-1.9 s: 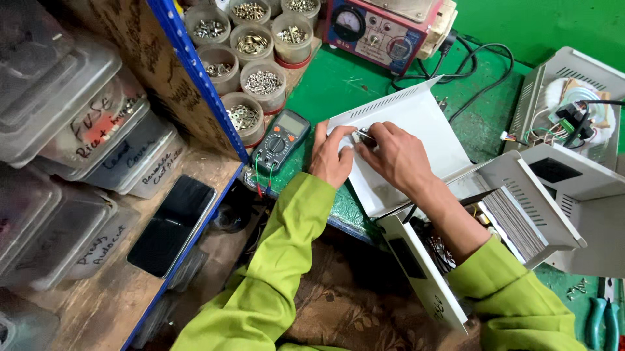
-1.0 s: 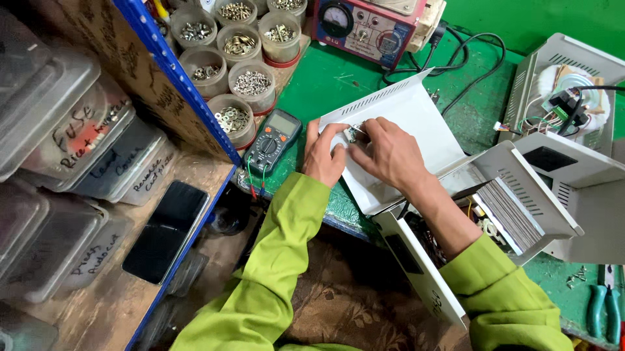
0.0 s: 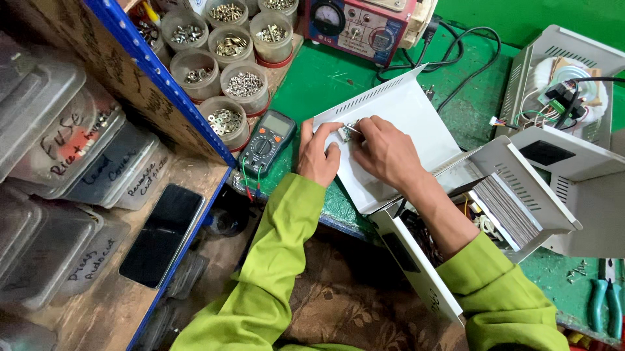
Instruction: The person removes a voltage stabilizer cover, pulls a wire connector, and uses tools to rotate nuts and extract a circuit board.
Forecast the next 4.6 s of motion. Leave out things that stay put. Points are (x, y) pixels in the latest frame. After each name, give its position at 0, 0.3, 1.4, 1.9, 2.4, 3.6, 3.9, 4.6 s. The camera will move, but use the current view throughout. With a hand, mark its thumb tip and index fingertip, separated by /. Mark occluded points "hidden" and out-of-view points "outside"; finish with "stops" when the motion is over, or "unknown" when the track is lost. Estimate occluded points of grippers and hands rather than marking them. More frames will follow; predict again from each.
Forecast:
small thin metal wrench: (353, 130) (353, 129) (356, 130) (352, 139) (353, 139) (354, 143) (369, 138) (375, 120)
left hand: (332, 145)/(340, 125) (332, 145)/(340, 125) (331, 144)/(341, 125) (331, 144)/(340, 125) (332, 144)/(340, 125) (332, 144)/(340, 125) (332, 144)/(340, 124) (351, 141)/(344, 121)
right hand: (353, 147)/(359, 133) (354, 149)/(359, 131) (346, 143)/(360, 131) (349, 150)/(352, 133) (350, 145)/(354, 133) (350, 147)/(353, 138) (365, 145)/(369, 133) (378, 127)/(375, 120)

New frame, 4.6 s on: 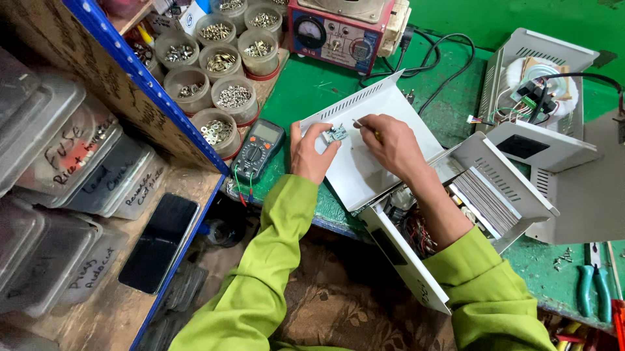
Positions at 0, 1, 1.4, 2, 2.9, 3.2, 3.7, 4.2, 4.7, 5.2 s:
small thin metal wrench: (358, 124) (353, 128) (354, 129) (363, 116) (364, 121) (364, 120) (373, 117) (356, 127) (350, 129) (357, 121)
right hand: (361, 129)/(359, 123) (359, 133)/(353, 128) (360, 132)/(353, 127) (359, 127)/(356, 122) (351, 136)/(345, 123) (354, 131)/(353, 116) (370, 123)/(366, 114) (358, 131)/(354, 124) (356, 131)/(350, 128) (364, 127)/(357, 122)

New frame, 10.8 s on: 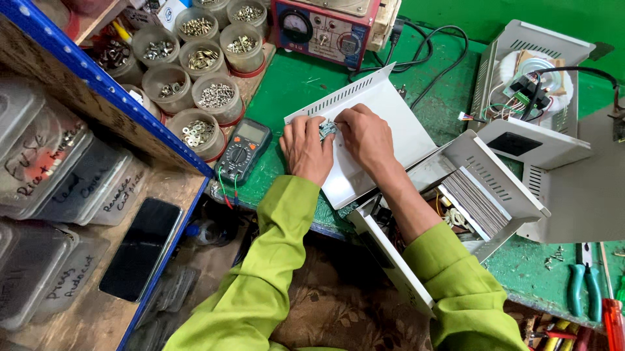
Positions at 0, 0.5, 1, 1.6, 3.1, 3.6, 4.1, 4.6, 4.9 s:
right hand: (343, 124)/(338, 122) (343, 123)/(338, 120) (342, 124)/(338, 123) (342, 126)/(338, 124) (352, 119)/(349, 112) (348, 125)/(338, 111) (346, 128)/(336, 109) (345, 132)/(334, 107) (346, 130)/(337, 102)

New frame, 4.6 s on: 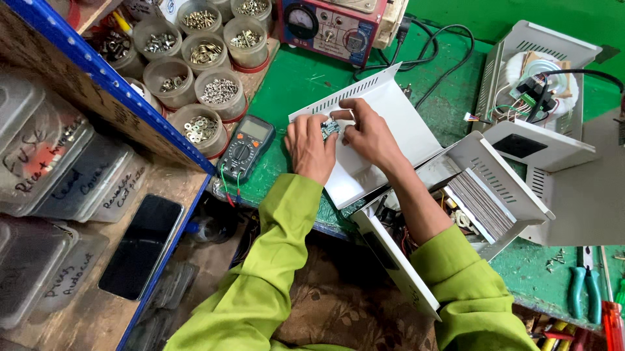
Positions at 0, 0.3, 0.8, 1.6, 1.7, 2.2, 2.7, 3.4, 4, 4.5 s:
right hand: (349, 131)/(339, 105) (350, 129)/(342, 100) (346, 130)/(340, 100) (345, 132)/(340, 99) (349, 132)/(344, 98) (345, 133)/(341, 97) (347, 132)/(343, 92) (349, 130)/(345, 93) (348, 130)/(342, 93) (343, 133)/(336, 96)

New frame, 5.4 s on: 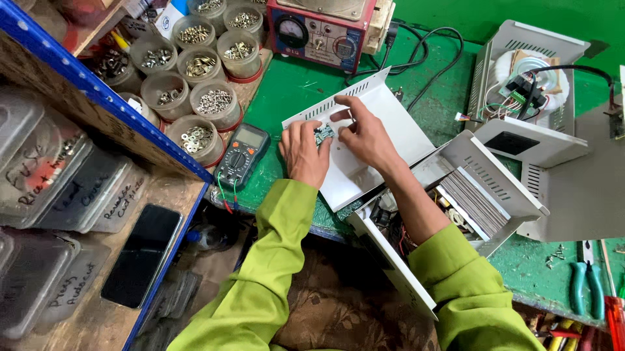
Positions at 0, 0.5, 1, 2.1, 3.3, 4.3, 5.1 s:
right hand: (343, 132)/(335, 99) (336, 136)/(327, 100) (343, 133)/(333, 99) (344, 129)/(334, 101) (328, 124)/(328, 120) (328, 124)/(333, 118) (346, 136)/(343, 134)

